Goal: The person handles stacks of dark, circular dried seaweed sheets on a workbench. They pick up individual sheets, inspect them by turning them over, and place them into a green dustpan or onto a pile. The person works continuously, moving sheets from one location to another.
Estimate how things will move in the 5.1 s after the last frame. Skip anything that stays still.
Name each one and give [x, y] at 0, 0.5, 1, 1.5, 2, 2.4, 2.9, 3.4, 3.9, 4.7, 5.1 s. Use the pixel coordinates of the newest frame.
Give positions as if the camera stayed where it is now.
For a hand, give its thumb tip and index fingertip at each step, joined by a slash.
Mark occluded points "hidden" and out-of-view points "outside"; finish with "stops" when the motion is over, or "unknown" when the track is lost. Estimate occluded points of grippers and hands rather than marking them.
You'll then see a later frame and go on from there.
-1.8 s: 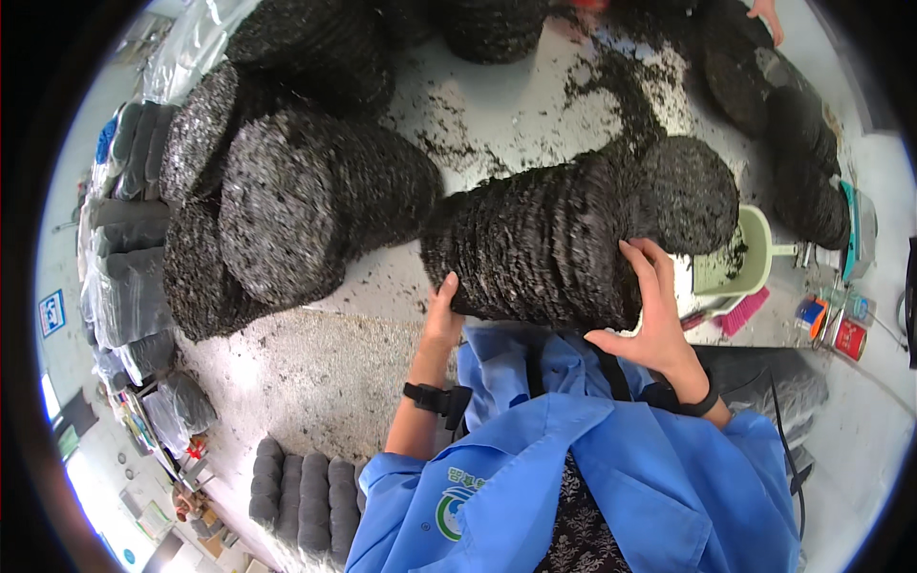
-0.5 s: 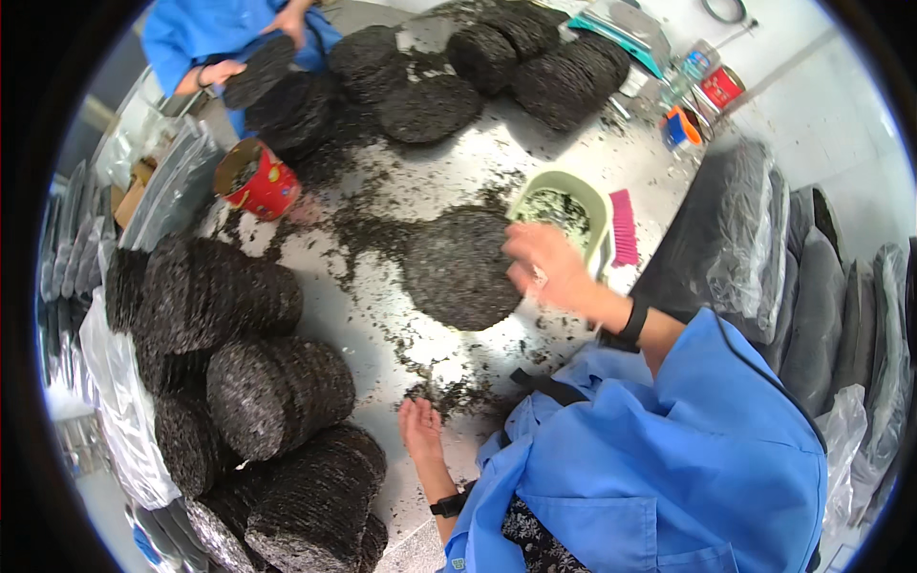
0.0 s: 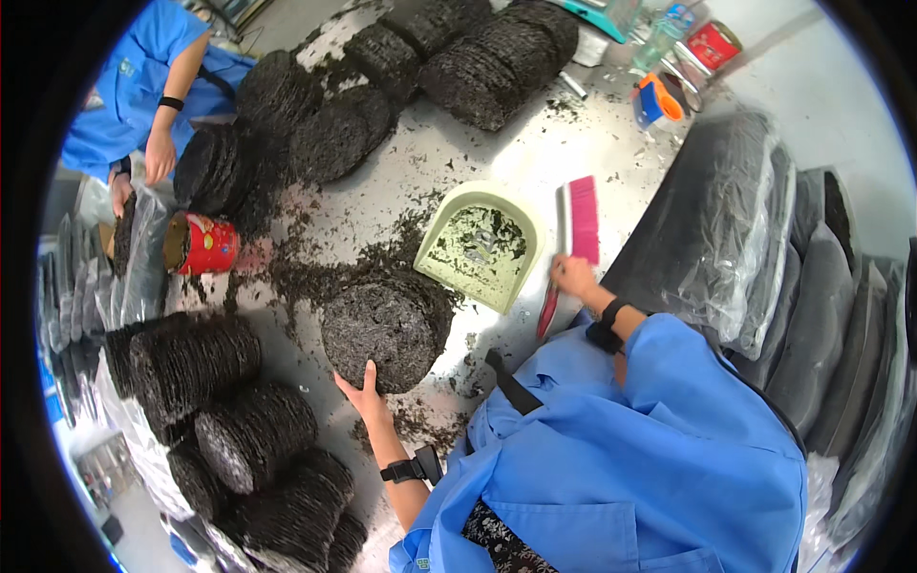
tall stack of round seaweed sheets: [384, 332] [424, 370] [413, 412] stops
green dustpan: [483, 246] [483, 249] [478, 269] stops
pink-bristled hand brush: [576, 229] [621, 179] stops
round dried seaweed sheet: hidden hidden [405, 395] [386, 392] [443, 254] [431, 290] [410, 380] [365, 422] [390, 469] stops
round dried seaweed sheet: hidden hidden hidden [415, 397] [393, 394] [339, 427] hidden hidden hidden hidden hidden
left hand: [372, 362]/[339, 365] [421, 412]/[406, 414] [399, 426]/[382, 415] [418, 419]/[379, 400] [400, 454]/[374, 435] [386, 468]/[351, 461] [379, 446]/[355, 423] [372, 460]/[357, 455] [385, 466]/[369, 476] [417, 407]/[396, 398] [415, 406]/[391, 401]
right hand: [552, 268]/[555, 266] [520, 230]/[534, 210] [480, 419]/[435, 380] [445, 399]/[430, 376] [514, 229]/[489, 225] [501, 257]/[472, 254] [469, 317]/[445, 303] [434, 367]/[418, 342] [482, 373]/[445, 366] [428, 323]/[426, 318] [428, 315]/[426, 313]

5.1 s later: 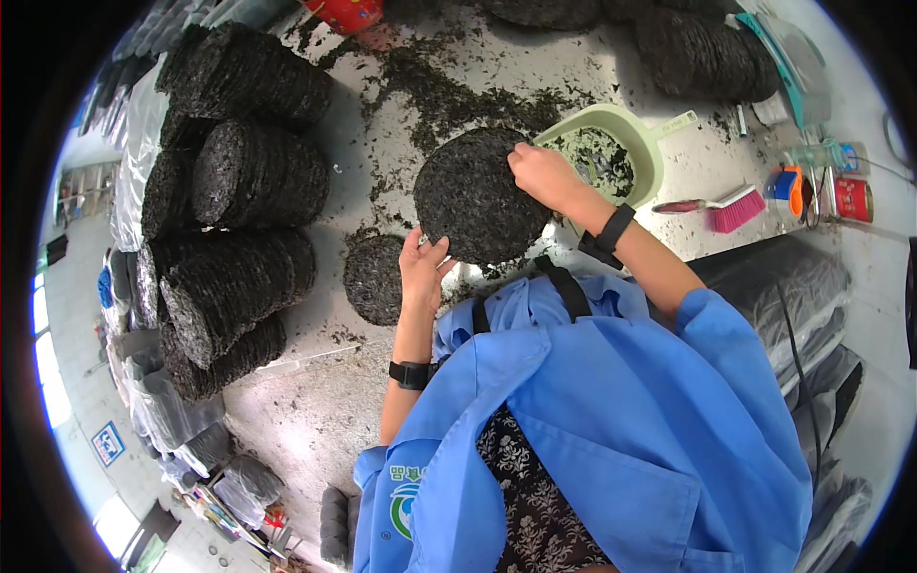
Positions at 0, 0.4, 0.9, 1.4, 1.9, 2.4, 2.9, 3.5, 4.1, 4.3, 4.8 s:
round dried seaweed sheet: [483, 195] [480, 198] [478, 189] [402, 230] [377, 278] stops
round dried seaweed sheet: hidden hidden hidden hidden [482, 189] [441, 212] [456, 208] [455, 202] [449, 204] [461, 187] [550, 134]
left hand: [444, 240]/[419, 225] [435, 246]/[420, 227] [412, 231]/[409, 206] [385, 273]/[370, 255] [371, 271]/[344, 263] [411, 266]/[414, 225] [489, 263]/[423, 211] [463, 263]/[432, 209] [467, 254]/[422, 210] [476, 247]/[432, 201] [378, 290]/[376, 242]
right hand: [520, 170]/[520, 167] [593, 155]/[609, 171] [555, 197]/[528, 181] [504, 214]/[507, 178] [528, 230]/[505, 192] [513, 225]/[501, 196] [487, 298]/[482, 225] [485, 246]/[482, 235] [551, 204]/[553, 179] [485, 251]/[483, 194] [615, 150]/[617, 129]

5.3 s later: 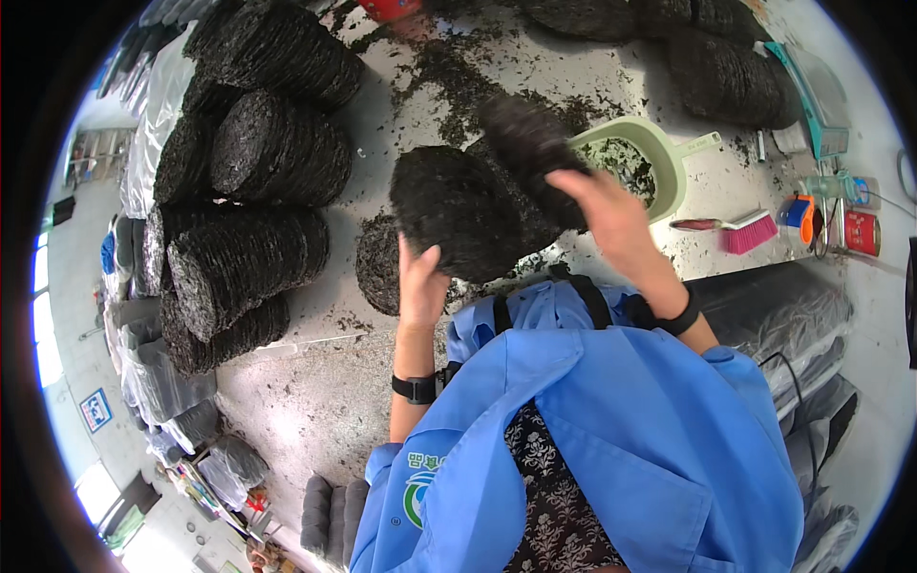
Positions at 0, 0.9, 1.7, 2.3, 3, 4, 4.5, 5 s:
round dried seaweed sheet: [534, 158] [578, 143] [508, 195] [393, 259] [385, 263] stops
round dried seaweed sheet: [456, 212] [422, 211] [395, 269] hidden hidden hidden hidden hidden
round dried seaweed sheet: hidden hidden hidden hidden [507, 139] [590, 141] [491, 207] [573, 136]
left hand: [435, 248]/[418, 209] [408, 275]/[388, 233] [498, 282]/[512, 233] [384, 268]/[369, 259] [428, 252]/[401, 226] [402, 280]/[403, 235] [473, 237]/[441, 198] [413, 250]/[412, 221]
right hand: [572, 203]/[562, 176] [646, 159]/[666, 122] [593, 186]/[600, 141] [549, 195]/[547, 166] [551, 205]/[540, 156] [650, 146]/[669, 119] [521, 243]/[511, 202] [614, 159]/[619, 125]

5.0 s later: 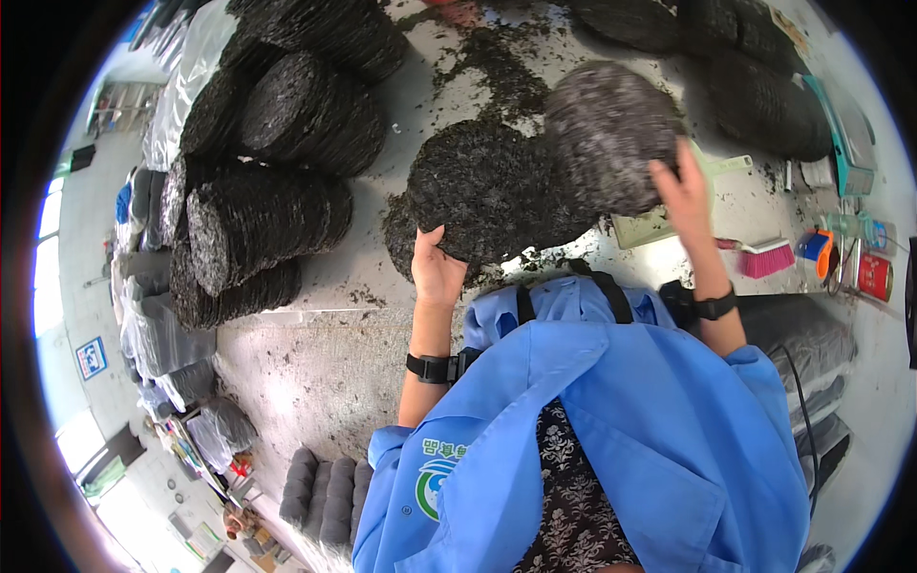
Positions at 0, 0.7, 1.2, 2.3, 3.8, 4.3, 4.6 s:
round dried seaweed sheet: [613, 138] [597, 167] [544, 200] [493, 179] [561, 194] [555, 205] [562, 206]
round dried seaweed sheet: [483, 191] [483, 197] [420, 192] [423, 237] stops
left hand: [442, 228]/[444, 199] [424, 218]/[445, 199] [424, 224]/[441, 210] [458, 221]/[484, 207] [531, 242]/[533, 203] [506, 239]/[504, 203] [512, 241]/[513, 202]
right hand: [650, 164]/[658, 133] [645, 184]/[658, 139] [608, 202]/[609, 147] [539, 217]/[539, 212] [547, 193]/[549, 188] [629, 169]/[622, 170] [648, 182]/[647, 174]

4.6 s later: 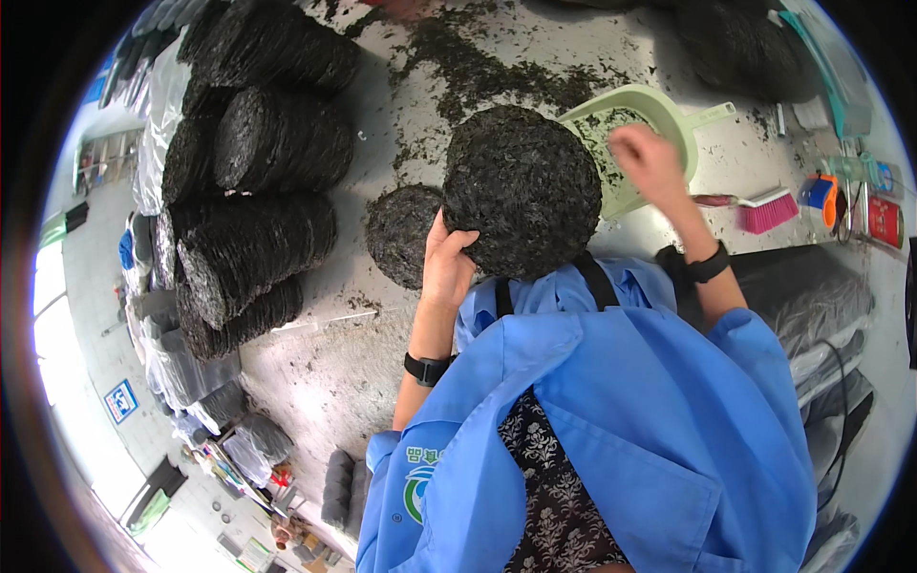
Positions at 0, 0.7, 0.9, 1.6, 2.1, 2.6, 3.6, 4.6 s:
round dried seaweed sheet: [521, 191] [529, 184] [531, 186] [529, 188] [528, 197] [579, 140] [468, 195] [498, 184]
left hand: [474, 235]/[470, 195] [470, 191]/[482, 188] [475, 190]/[488, 186] [458, 193]/[475, 183] [440, 202]/[464, 186] [415, 208]/[449, 206] [437, 233]/[405, 208] [469, 209]/[455, 183]
right hand: [615, 148]/[613, 140] [508, 189]/[507, 179] [509, 191]/[508, 183] [551, 182]/[553, 182] [610, 151]/[609, 121] [653, 128]/[641, 113] [524, 187]/[540, 139] [468, 187]/[475, 181]

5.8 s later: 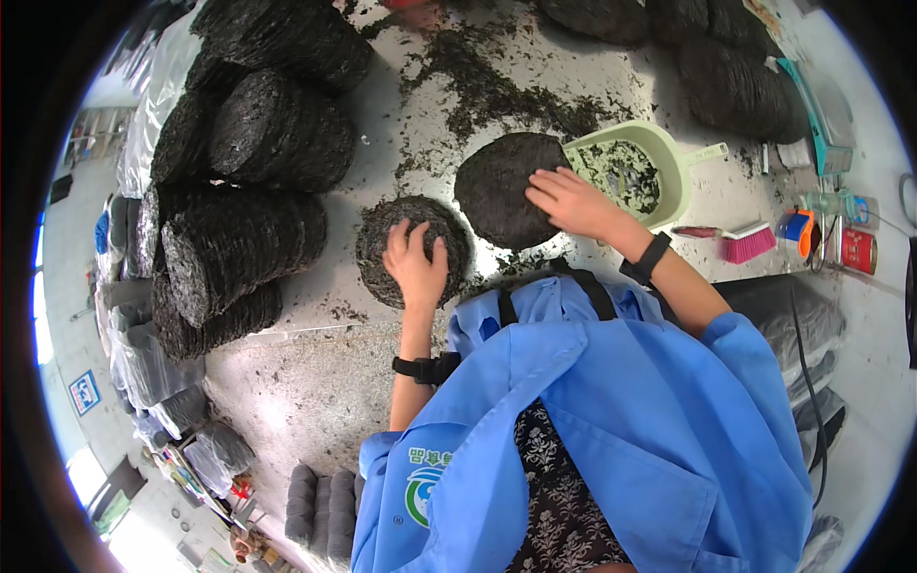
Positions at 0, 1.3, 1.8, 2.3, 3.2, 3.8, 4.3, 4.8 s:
round dried seaweed sheet: [413, 251] [383, 267] [383, 267] hidden hidden hidden hidden hidden
round dried seaweed sheet: [512, 188] [609, 122] [602, 138] [538, 172] [391, 254] [404, 260] stops
round dried seaweed sheet: hidden [452, 193] [437, 185] [412, 254] hidden hidden hidden hidden
round dried seaweed sheet: hidden hidden hidden hidden [516, 192] [509, 144] [483, 191] [486, 192]
left hand: [438, 242]/[425, 225] [405, 241]/[417, 210] [400, 241]/[401, 212] [498, 240]/[424, 181] [410, 294]/[404, 259] [434, 238]/[425, 216] [441, 276]/[450, 198] [447, 270]/[459, 205]
right hand: [551, 218]/[529, 191] [660, 152]/[652, 127] [657, 164]/[649, 142] [604, 181]/[584, 165] [545, 238]/[526, 196] [559, 189]/[546, 147] [514, 303]/[523, 235] [516, 269]/[529, 206]

